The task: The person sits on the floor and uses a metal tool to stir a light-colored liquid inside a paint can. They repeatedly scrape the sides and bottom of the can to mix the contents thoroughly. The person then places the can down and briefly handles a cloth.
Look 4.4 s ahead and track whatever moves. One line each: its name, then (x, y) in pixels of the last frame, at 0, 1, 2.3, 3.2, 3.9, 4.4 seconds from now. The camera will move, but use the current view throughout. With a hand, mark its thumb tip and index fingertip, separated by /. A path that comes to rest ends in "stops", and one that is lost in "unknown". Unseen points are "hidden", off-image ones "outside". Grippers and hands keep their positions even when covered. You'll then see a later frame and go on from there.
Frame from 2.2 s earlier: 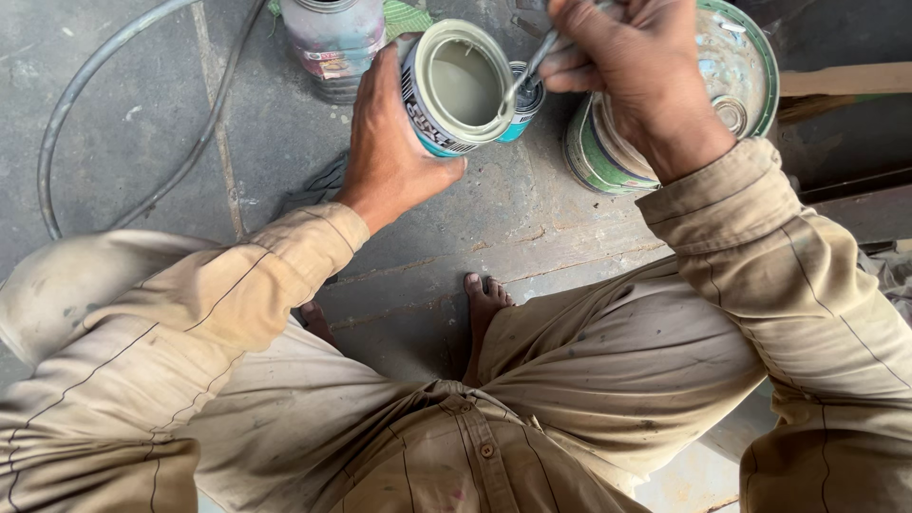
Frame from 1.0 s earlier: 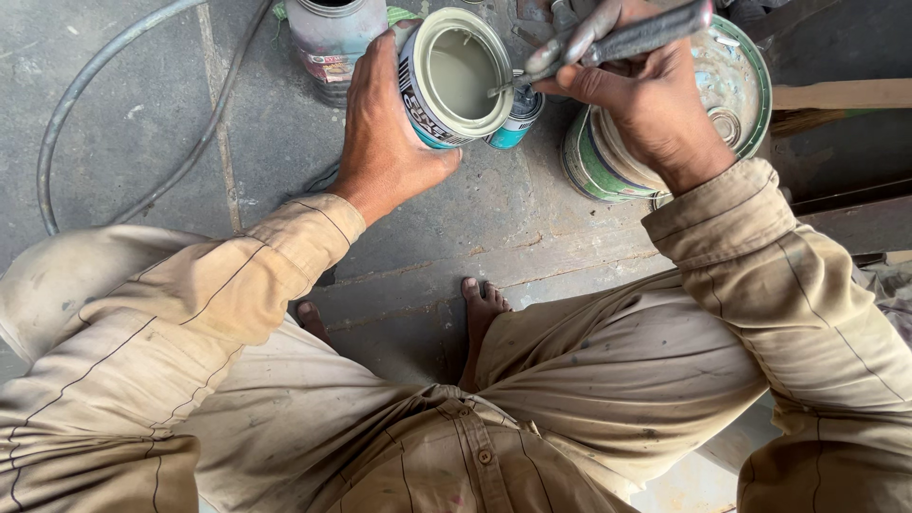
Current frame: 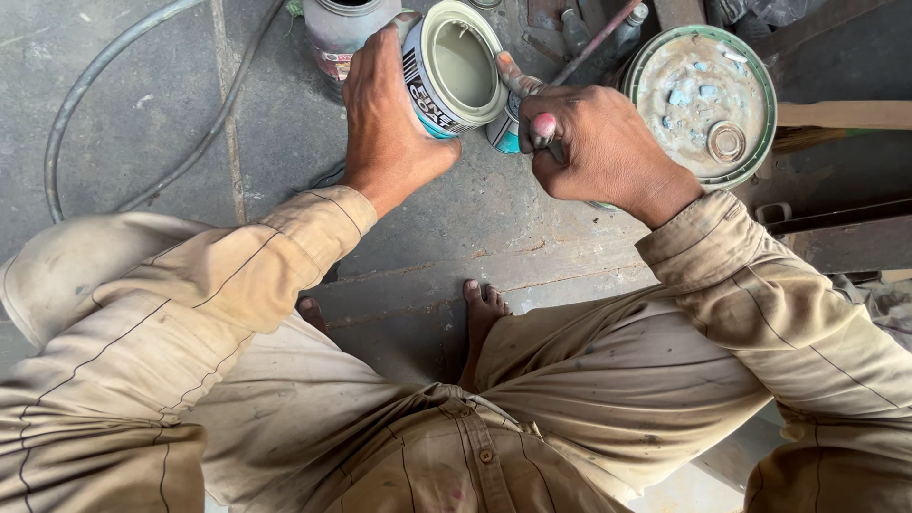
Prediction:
open can of grey-green paint: (453, 71) (453, 90) (466, 97) (465, 86) (458, 85) (445, 74)
dark-handled metal screwdriver: (536, 121) (625, 44) (571, 56) (605, 48) (623, 42) (527, 117)
left hand: (456, 133)/(405, 23) (452, 149)/(398, 34) (464, 160)/(420, 58) (464, 149)/(412, 38) (457, 151)/(406, 38) (445, 133)/(395, 27)
right hand: (552, 158)/(540, 144) (585, 80)/(590, 64) (569, 48)/(559, 53) (577, 69)/(590, 42) (599, 77)/(604, 55) (534, 164)/(520, 142)

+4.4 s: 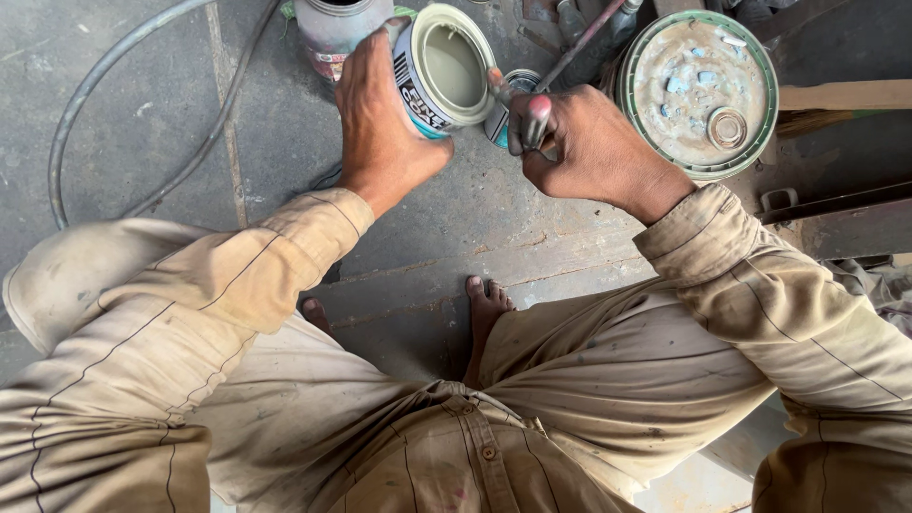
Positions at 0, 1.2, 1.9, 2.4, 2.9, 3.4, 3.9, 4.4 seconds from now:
open can of grey-green paint: (445, 73) (463, 98) (475, 109) (465, 89) (460, 82) (462, 82) (468, 91) (479, 110)
dark-handled metal screwdriver: (527, 114) (606, 26) (560, 46) (564, 47) (586, 43) (614, 50) (617, 23) (577, 24)
left hand: (445, 133)/(393, 28) (458, 154)/(413, 43) (467, 165)/(445, 59) (467, 156)/(416, 46) (460, 147)/(406, 40) (461, 143)/(411, 35) (463, 150)/(428, 37) (469, 166)/(446, 56)
right hand: (535, 160)/(521, 139) (600, 15)/outside (545, 55)/(559, 37) (560, 40)/(553, 44) (558, 62)/(565, 39) (588, 70)/(605, 47) (618, 28)/(619, 6) (564, 28)/(579, 6)

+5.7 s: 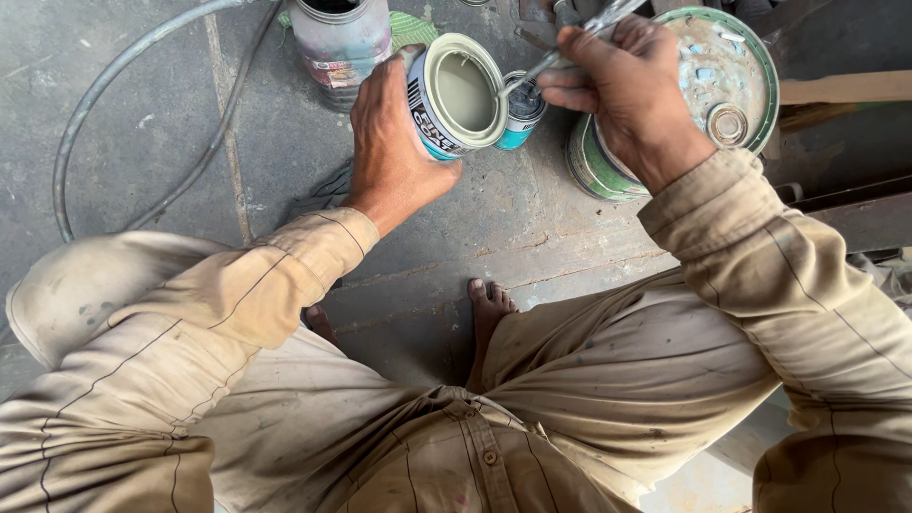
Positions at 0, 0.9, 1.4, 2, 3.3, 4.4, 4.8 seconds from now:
open can of grey-green paint: (457, 95) (453, 85) (454, 85) (454, 85) (467, 112) (457, 103) (435, 92)
dark-handled metal screwdriver: (570, 46) (577, 67) (599, 57) (604, 57) (560, 36) (592, 33) (557, 74)
left hand: (456, 158)/(412, 54) (453, 144)/(404, 38) (455, 143)/(404, 39) (454, 144)/(405, 39) (457, 168)/(434, 63) (458, 157)/(410, 57) (440, 151)/(384, 45)
right hand: (566, 32)/(556, 38) (562, 83)/(573, 62) (571, 74)/(586, 54) (574, 68)/(588, 48) (539, 53)/(545, 23) (568, 34)/(569, 34) (529, 98)/(533, 80)

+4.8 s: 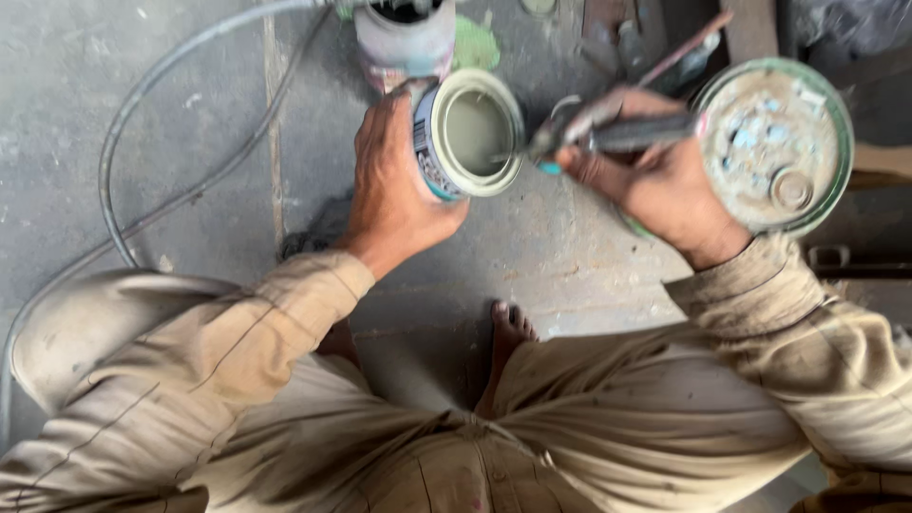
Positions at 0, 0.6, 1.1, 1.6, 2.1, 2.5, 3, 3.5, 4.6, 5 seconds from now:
open can of grey-green paint: (467, 134) (465, 132) (465, 133) (465, 138) (476, 154) (496, 187) (496, 197) (477, 165) (470, 138) (472, 133)
dark-handled metal screwdriver: (598, 140) (618, 154) (627, 154) (632, 135) (668, 108) (637, 154) (601, 184) (587, 127) (615, 117) (592, 174)
left hand: (465, 191)/(420, 84) (461, 186)/(422, 72) (460, 187)/(422, 77) (462, 192)/(426, 80) (469, 201)/(442, 94) (477, 230)/(476, 133) (474, 240)/(477, 146) (465, 212)/(449, 108) (474, 196)/(424, 94) (475, 191)/(426, 86)
right hand: (565, 159)/(573, 143) (580, 173)/(596, 157) (586, 172)/(599, 163) (601, 154)/(615, 139) (634, 121)/(651, 104) (582, 170)/(587, 156) (558, 193)/(548, 179) (566, 146)/(555, 141) (593, 119)/(585, 113) (548, 182)/(541, 159)

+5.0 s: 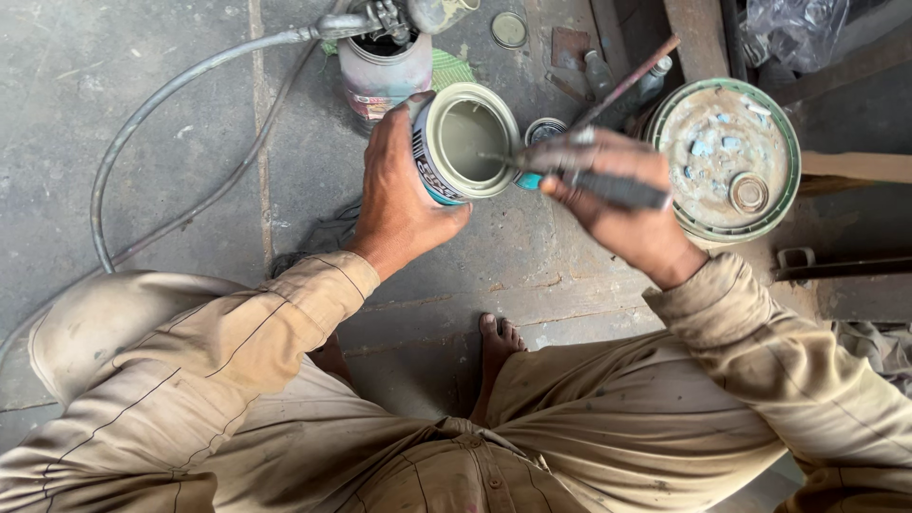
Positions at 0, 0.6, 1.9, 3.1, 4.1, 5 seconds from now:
open can of grey-green paint: (465, 144) (462, 134) (468, 154) (483, 192) (456, 150) (484, 176)
dark-handled metal screwdriver: (577, 178) (576, 202) (614, 138) (602, 167) (584, 148) (614, 154)
left hand: (469, 199)/(420, 101) (464, 189)/(410, 89) (466, 207)/(434, 103) (462, 248)/(446, 135) (451, 201)/(417, 106) (472, 230)/(456, 124)
right hand: (537, 187)/(530, 164) (546, 209)/(546, 198) (584, 151)/(583, 136) (558, 177)/(554, 158) (566, 161)/(555, 148) (571, 162)/(567, 143)

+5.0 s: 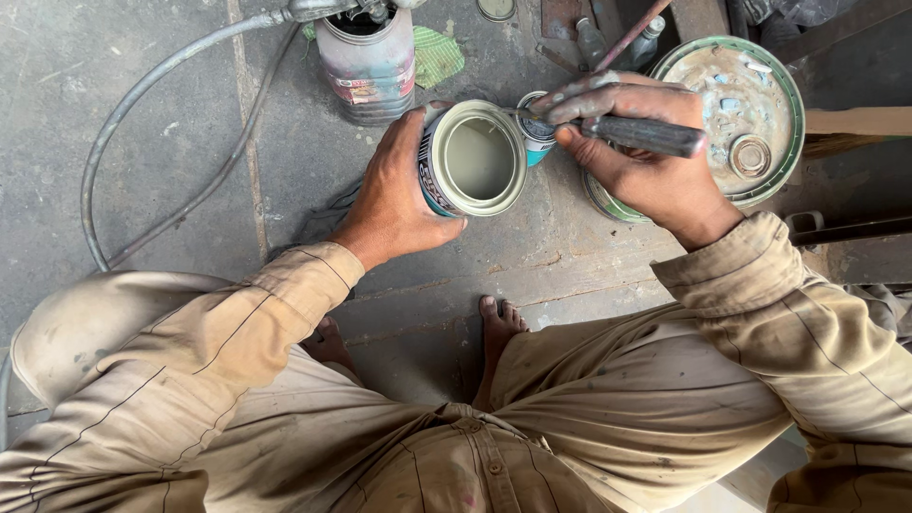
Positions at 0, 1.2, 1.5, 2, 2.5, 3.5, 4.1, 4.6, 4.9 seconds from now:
open can of grey-green paint: (472, 160) (449, 129) (449, 132) (446, 128) (468, 158) (473, 166) (471, 159) (471, 165) (485, 198)
dark-handled metal screwdriver: (601, 128) (597, 109) (576, 176) (565, 184) (611, 108) (585, 200) (594, 194) (607, 181) (601, 153)
left hand: (463, 216)/(439, 107) (453, 185)/(396, 87) (451, 187)/(408, 85) (446, 188)/(396, 81) (456, 216)/(436, 105) (453, 225)/(437, 105) (449, 219)/(430, 102) (447, 223)/(449, 113) (453, 248)/(461, 136)
right hand: (557, 139)/(551, 119) (558, 124)/(552, 106) (536, 181)/(525, 176) (551, 192)/(539, 191) (567, 121)/(569, 107) (577, 213)/(548, 215) (573, 208)/(553, 210) (583, 194)/(567, 195) (561, 173)/(562, 158)

